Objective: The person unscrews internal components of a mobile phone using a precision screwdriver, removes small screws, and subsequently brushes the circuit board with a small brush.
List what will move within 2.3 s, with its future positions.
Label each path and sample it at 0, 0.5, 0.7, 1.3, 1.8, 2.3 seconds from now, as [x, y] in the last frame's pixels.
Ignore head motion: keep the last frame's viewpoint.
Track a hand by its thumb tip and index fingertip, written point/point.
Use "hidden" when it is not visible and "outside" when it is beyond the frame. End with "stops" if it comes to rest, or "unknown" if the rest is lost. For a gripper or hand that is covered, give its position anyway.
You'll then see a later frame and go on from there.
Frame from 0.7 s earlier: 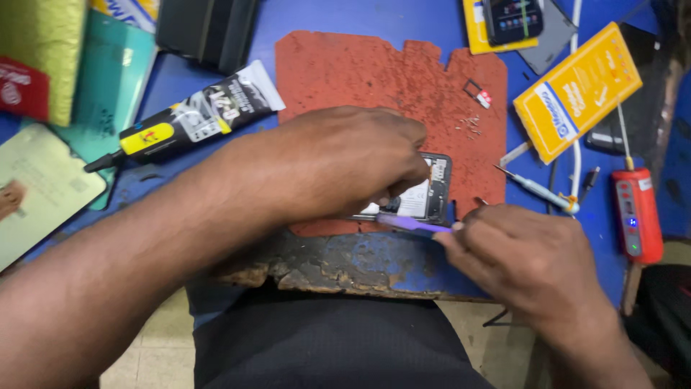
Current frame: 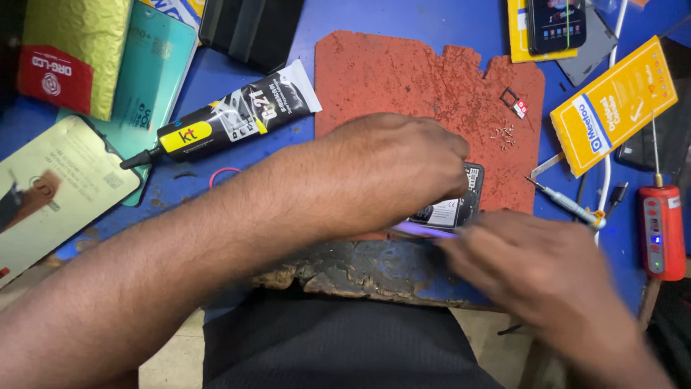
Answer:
purple toothbrush: [453, 236] [574, 207] [417, 195] [398, 168] [479, 163] [591, 212]
left hand: [412, 207]/[437, 195] [439, 269]/[447, 239] [438, 273]/[466, 220] [440, 275]/[463, 213] [443, 286]/[466, 221] [383, 294]/[397, 286]
right hand: [452, 258]/[485, 260] [564, 217]/[590, 213] [434, 207]/[456, 187] [405, 161]/[431, 142] [483, 173]/[509, 169] [595, 227]/[611, 224]

